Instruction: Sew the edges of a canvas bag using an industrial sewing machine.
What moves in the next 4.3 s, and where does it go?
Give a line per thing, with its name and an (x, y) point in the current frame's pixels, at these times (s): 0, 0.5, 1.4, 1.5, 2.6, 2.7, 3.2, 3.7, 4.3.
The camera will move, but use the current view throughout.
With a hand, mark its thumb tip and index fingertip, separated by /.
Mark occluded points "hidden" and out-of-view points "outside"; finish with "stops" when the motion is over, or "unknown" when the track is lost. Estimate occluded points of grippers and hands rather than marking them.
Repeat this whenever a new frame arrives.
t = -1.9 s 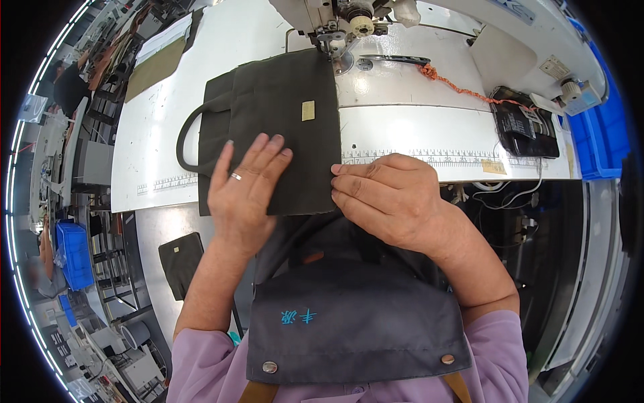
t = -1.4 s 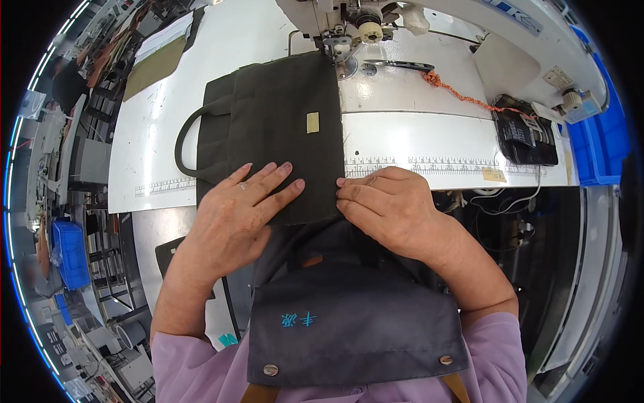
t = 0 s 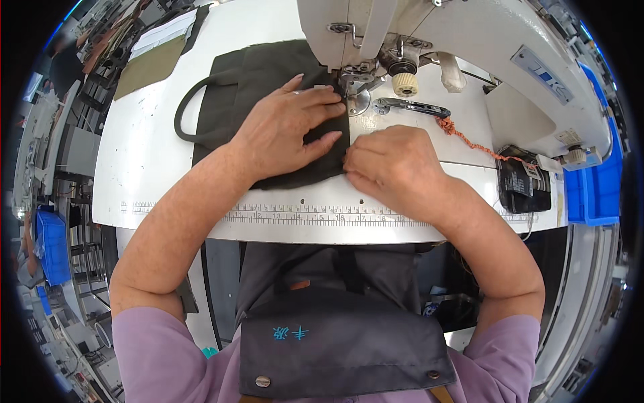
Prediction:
dark olive canvas bag: (266, 107) (265, 85) (240, 105) (236, 111) (225, 182) (227, 173) (223, 169) (220, 152) (212, 181)
left hand: (330, 134)/(341, 109) (328, 103)/(331, 86) (322, 112)/(328, 89) (319, 118)/(326, 94) (255, 227)/(247, 222) (257, 220)/(248, 219) (302, 193)/(314, 147) (292, 190)/(312, 147) (234, 235)/(253, 206)
right hand: (356, 173)/(359, 167) (351, 142)/(352, 136) (342, 152)/(344, 148) (339, 159)/(341, 155) (344, 170)/(328, 155) (344, 169)/(330, 151) (340, 166)/(334, 129) (339, 164)/(334, 128) (342, 160)/(334, 124)

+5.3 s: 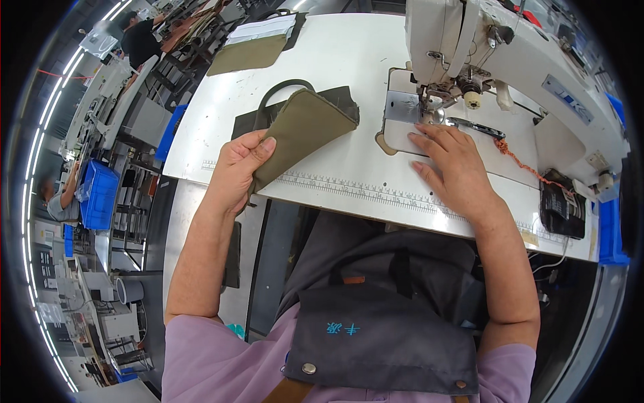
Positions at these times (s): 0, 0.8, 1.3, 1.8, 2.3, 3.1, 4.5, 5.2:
dark olive canvas bag: (300, 126) (311, 116) (318, 116) stops
thin sewing thread: hidden hidden hidden (440, 69) (365, 29) (416, 169) (416, 152) (433, 95)
left hand: (272, 139)/(286, 132) (400, 158)/(399, 110) (405, 275)/(425, 268) (454, 105)/(434, 64) (359, 39)/(358, 37) (412, 247)/(409, 248) (416, 106)/(427, 96) (427, 86)/(418, 86)
right hand: (418, 164)/(417, 138) (422, 163)/(424, 137) (462, 151)/(466, 126) (468, 137)/(472, 122) (466, 137)/(467, 124) (456, 147)/(458, 131) (413, 127)/(402, 131) (435, 97)/(433, 102)

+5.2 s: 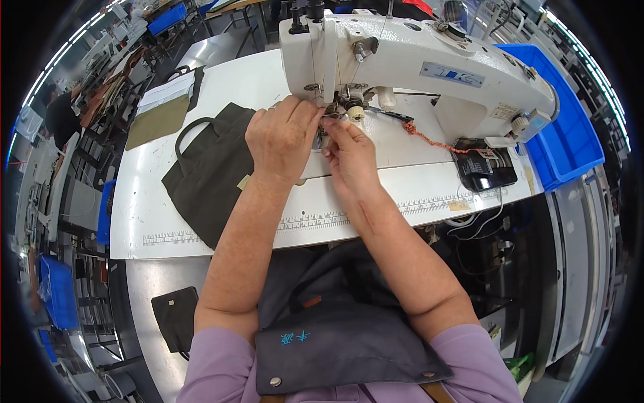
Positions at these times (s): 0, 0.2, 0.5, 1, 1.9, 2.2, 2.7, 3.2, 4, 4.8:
black thread snips with orange cord: (392, 115) (392, 115) (392, 115) (392, 115) (392, 115) (392, 115) (392, 115) (392, 115) (378, 117) (357, 198)
thin sewing thread: (326, 118) (321, 120) (313, 120) (359, 140) (314, 141) (310, 142) (344, 141) (385, 207) (331, 187) (333, 191)
left hand: (318, 111)/(309, 116) (317, 113)/(307, 120) (309, 114)/(301, 118) (345, 147)/(353, 135) (340, 179)/(333, 183) (338, 178)/(332, 182) (345, 179)/(339, 183) (367, 211)/(374, 206) (314, 199)/(311, 193) (324, 198)/(319, 194)
right hand: (328, 119)/(328, 124) (318, 120)/(315, 119) (316, 118)/(311, 119) (398, 122)/(396, 131) (304, 124)/(305, 136) (299, 125)/(303, 135) (350, 113)/(350, 133) (391, 203)/(396, 216) (384, 118)/(382, 114) (344, 190)/(367, 185)

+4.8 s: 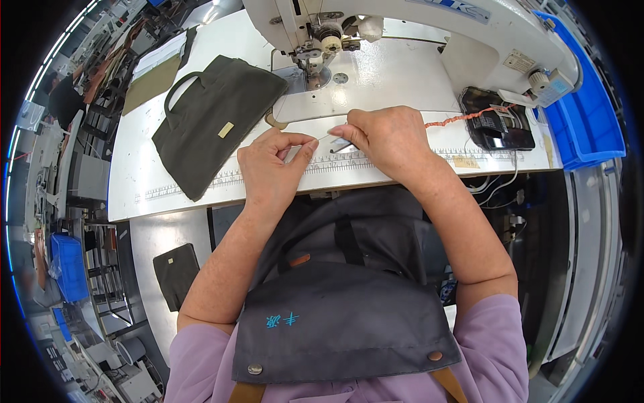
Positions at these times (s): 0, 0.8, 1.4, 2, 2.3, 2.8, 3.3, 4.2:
black thread snips with orange cord: (344, 144) (339, 129) (368, 97) (368, 63) (365, 63) stops
thin sewing thread: (322, 138) (322, 141) (311, 132) (302, 71) (299, 67) stops
left hand: (311, 145)/(306, 140) (315, 148)/(306, 139) (303, 136)/(295, 131) (294, 77)/(292, 73) (291, 74)/(290, 70) (288, 73)/(287, 71) (290, 72)/(291, 69) (295, 72)/(291, 72)
right hand: (333, 136)/(361, 132) (336, 142)/(352, 128) (362, 106)/(377, 94) (367, 84)/(368, 78) stops

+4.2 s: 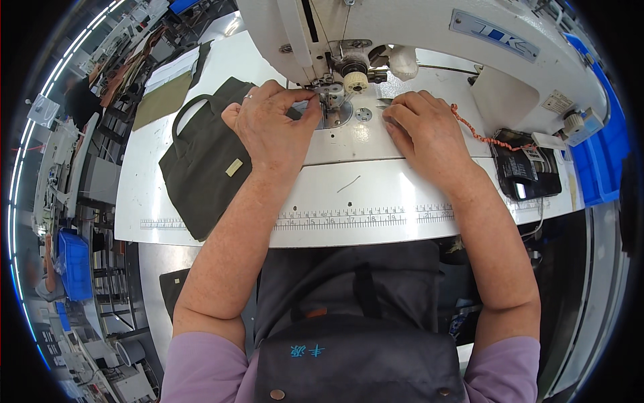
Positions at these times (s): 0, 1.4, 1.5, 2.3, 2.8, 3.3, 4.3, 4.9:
black thread snips with orange cord: (387, 101) (422, 107) stops
thin sewing thread: (319, 96) (325, 96) (325, 96) (336, 118) (367, 138) (365, 153) (332, 103) (331, 105)
left hand: (312, 104)/(307, 103) (313, 98)/(309, 104) (313, 98)/(309, 104) (309, 108)/(311, 101) (356, 144)/(359, 140) (362, 161)/(358, 154) (322, 111)/(316, 107) (323, 111)/(319, 105)
right hand: (391, 125)/(393, 117) (345, 109)/(347, 98) (336, 104)/(337, 99) (353, 126)/(351, 121) (381, 142)/(380, 141) (359, 136)/(357, 127) (359, 119)/(365, 115) (365, 117)/(372, 113)

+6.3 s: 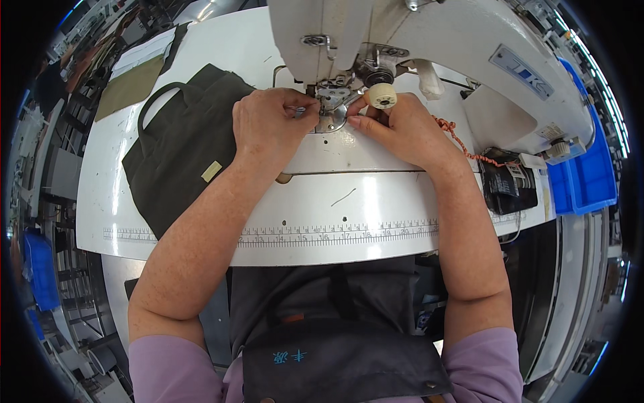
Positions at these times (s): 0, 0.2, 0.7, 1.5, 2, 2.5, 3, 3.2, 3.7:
small blue needle threader: hidden hidden hidden hidden (400, 139) (328, 123) (345, 118) (342, 109) (345, 101)
left hand: (310, 110)/(302, 102) (302, 111)/(290, 109) (271, 96)/(264, 105) (305, 197)/(299, 187) (270, 140)/(253, 121) (313, 147)/(312, 136) (307, 136)/(306, 130) (296, 123)/(302, 117) (296, 109)/(303, 90)
right hand: (350, 122)/(354, 116) (348, 122)/(346, 115) (502, 165)/(500, 160) (557, 163)/(555, 163) (400, 148)/(399, 145) (331, 125)/(332, 126) (345, 119)/(348, 115) (344, 114)/(346, 105) (345, 105)/(347, 104)

